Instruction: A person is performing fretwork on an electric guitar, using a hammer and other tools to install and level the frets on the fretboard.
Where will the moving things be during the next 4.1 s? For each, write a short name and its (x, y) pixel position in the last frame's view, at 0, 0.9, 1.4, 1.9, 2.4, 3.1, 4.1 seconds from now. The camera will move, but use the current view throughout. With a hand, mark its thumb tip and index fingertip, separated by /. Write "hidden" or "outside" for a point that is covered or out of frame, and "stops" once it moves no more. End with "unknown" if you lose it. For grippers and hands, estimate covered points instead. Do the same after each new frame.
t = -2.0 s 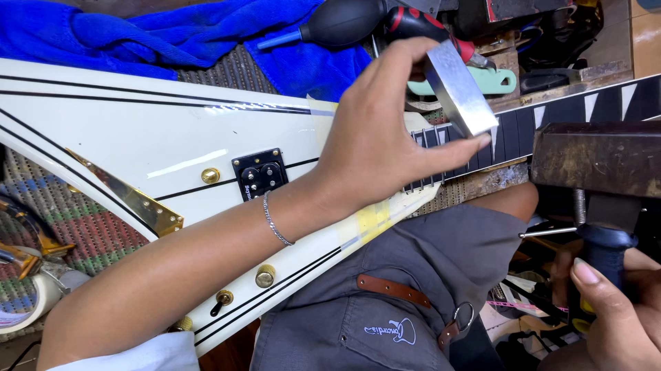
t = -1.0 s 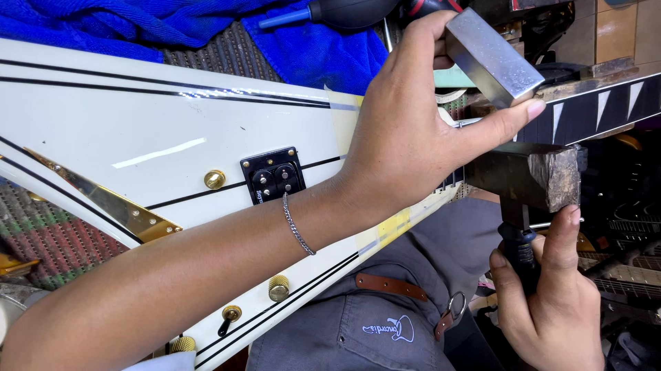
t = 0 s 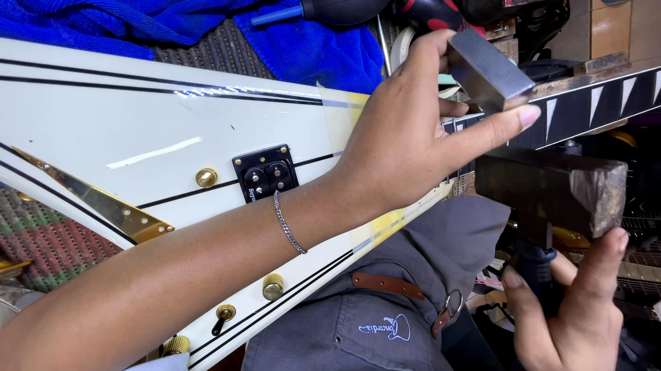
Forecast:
hammer with black and yellow handle: (539, 218) (508, 218) (531, 215) (470, 238) (440, 225) (466, 215) (466, 215)
shiny metal block: (490, 70) (470, 66) (473, 66) (495, 70) (472, 62) (407, 51) (427, 72)
left hand: (527, 115)/(469, 43) (520, 103)/(459, 35) (519, 100)/(455, 38) (529, 103)/(471, 60) (532, 93)/(459, 32) (532, 97)/(504, 43) (553, 157)/(542, 60)
right hand: (512, 282)/(624, 229) (487, 278)/(581, 232) (503, 276)/(619, 230) (476, 282)/(510, 211) (440, 235)/(456, 175) (508, 229)/(512, 202) (536, 259)/(531, 212)

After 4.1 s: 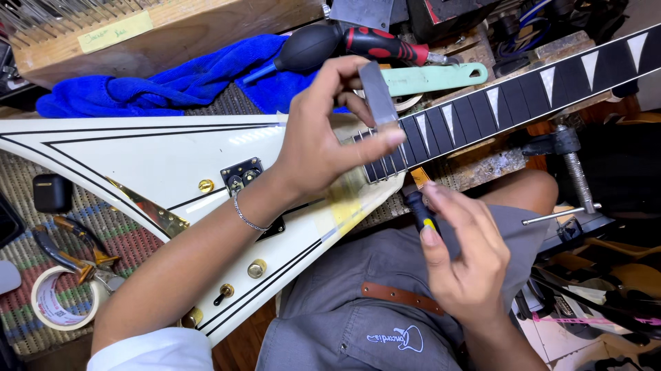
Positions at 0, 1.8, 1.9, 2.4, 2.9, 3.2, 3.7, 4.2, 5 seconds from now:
shiny metal block: (378, 96) (468, 175) (468, 175) (468, 175) (468, 175) (468, 175) (468, 175) hidden hidden
fret wire: hidden hidden hidden (323, 104) (417, 234) (418, 225) (416, 203) (409, 141) (408, 140)
left hand: (401, 139)/(376, 73) outside outside (314, 64)/(311, 81) (428, 221)/(421, 224) (426, 225)/(424, 219) (418, 199)/(418, 201) (395, 179)/(398, 139) (405, 182)/(413, 137)
right hand: (430, 229)/(430, 191) (486, 195)/(518, 170) (493, 200)/(522, 175) (501, 227)/(521, 207) (406, 268)/(422, 205) (408, 262)/(428, 200) (407, 243)/(420, 178) (419, 175)/(400, 115) (421, 167)/(400, 116)

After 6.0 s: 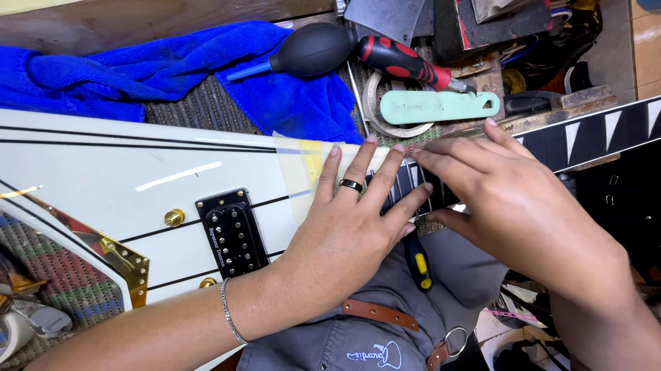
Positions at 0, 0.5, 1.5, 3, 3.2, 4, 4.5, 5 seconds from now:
hammer with black and yellow handle: (416, 258) (416, 258) (416, 258) (416, 258) (416, 258) (416, 258) (414, 245) (455, 258)
left hand: (412, 225)/(428, 185) (401, 221)/(430, 183) (402, 220)/(431, 182) (398, 218)/(426, 184) (398, 219)/(423, 185) (405, 222)/(427, 183) (433, 193)/(427, 161) (438, 189)/(422, 152)
right hand: (439, 215)/(415, 151) (431, 219)/(422, 152) (431, 217)/(420, 155) (437, 220)/(412, 149) (437, 220)/(416, 150) (430, 233)/(423, 157) (400, 268)/(420, 229) (467, 314)/(472, 285)

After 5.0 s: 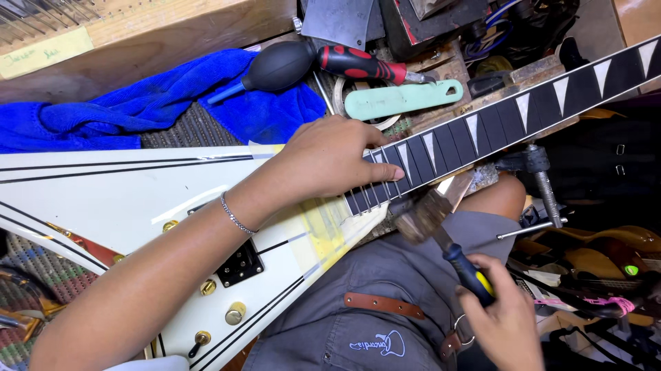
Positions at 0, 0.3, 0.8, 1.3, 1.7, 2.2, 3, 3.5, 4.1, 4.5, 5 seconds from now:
hammer with black and yellow handle: (444, 242) (467, 255) (443, 233) (458, 239) (455, 222) (428, 202) (422, 169) (423, 172) (465, 210) (457, 227) (462, 240)
left hand: (403, 175)/(390, 146) (399, 167)/(389, 144) (392, 155)/(385, 153) (388, 148)/(380, 159) (389, 148)/(366, 167) (384, 140)/(357, 160) (379, 231)/(403, 189) (392, 253)/(400, 189) (388, 196)/(379, 182) (400, 219)/(384, 214) (389, 217)/(388, 218)
right hand: (463, 294)/(465, 266) (472, 296)/(460, 285) (447, 290)/(450, 253) (453, 295)/(463, 264) (454, 282)/(465, 242) (432, 264)/(438, 218) (429, 233)/(433, 187) (429, 239)/(434, 190) (482, 275)/(483, 213) (472, 289)/(473, 231) (469, 304)/(481, 246)

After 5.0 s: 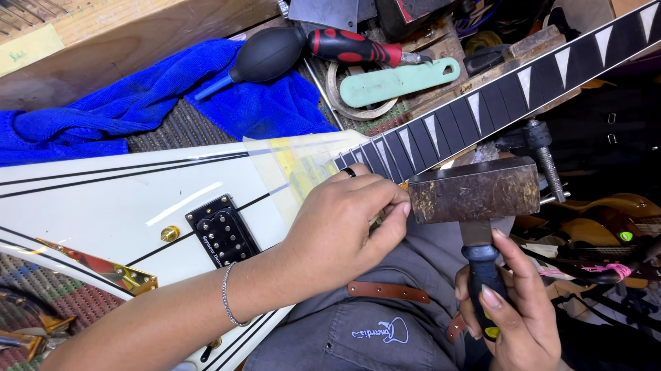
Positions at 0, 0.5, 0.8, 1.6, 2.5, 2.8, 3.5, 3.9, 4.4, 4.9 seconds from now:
hammer with black and yellow handle: (477, 227) (510, 231) (542, 237) (629, 258) (634, 235) (635, 223) (583, 198) (532, 188) (478, 177) (505, 174)
shiny metal block: (448, 179) (448, 179) (448, 179) hidden (398, 161) (386, 155) (386, 162) (387, 163) (401, 153) (405, 157)
left hand: (404, 210)/(402, 211) (422, 235)/(399, 232) (415, 227)/(421, 173) (457, 168)/(469, 146) (450, 213)/(430, 129) (440, 198)/(400, 119) (438, 193)/(391, 121) (439, 189)/(398, 113) (428, 190)/(401, 115) (420, 191)/(395, 120)
right hand: (489, 292)/(497, 232) (523, 296)/(527, 236) (555, 300)/(559, 241) (625, 331)/(640, 267) (622, 304)/(646, 245) (624, 290)/(652, 234) (571, 265)/(598, 205) (568, 252)/(543, 186) (522, 230)/(512, 181) (534, 232)/(544, 192)

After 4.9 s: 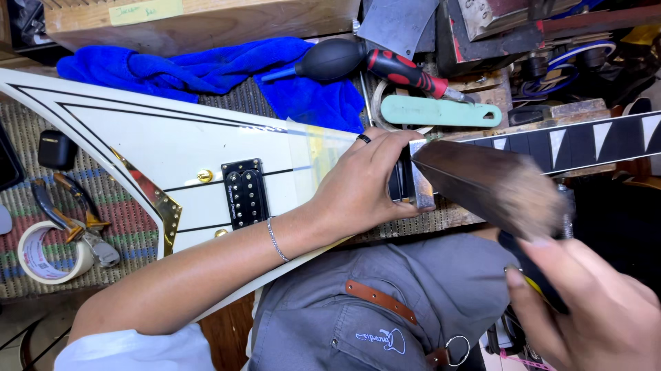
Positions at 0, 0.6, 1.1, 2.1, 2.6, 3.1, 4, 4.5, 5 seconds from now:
hammer with black and yellow handle: (501, 211) (476, 195) (524, 213) (541, 272) (540, 247) (433, 251) (428, 227) (436, 243) (436, 243)
shiny metal block: (421, 177) (418, 181) (418, 174) (418, 173) (410, 162) (194, 167) (98, 210) (134, 203) (134, 203)
left hand: (424, 209)/(418, 138) (422, 211)/(418, 137) (421, 211)/(417, 134) (425, 208)/(414, 137) (431, 202)/(410, 129) (243, 196)/(195, 140) (123, 227)/(79, 186) (108, 216)/(80, 200) outside
right hand: (514, 274)/(529, 234) (503, 270)/(503, 209) (527, 286)/(556, 245) (531, 343)/(549, 295) (528, 306)/(564, 269) (444, 294)/(445, 247) (435, 236)/(458, 209) (476, 250)/(496, 212) (497, 267)/(505, 239)

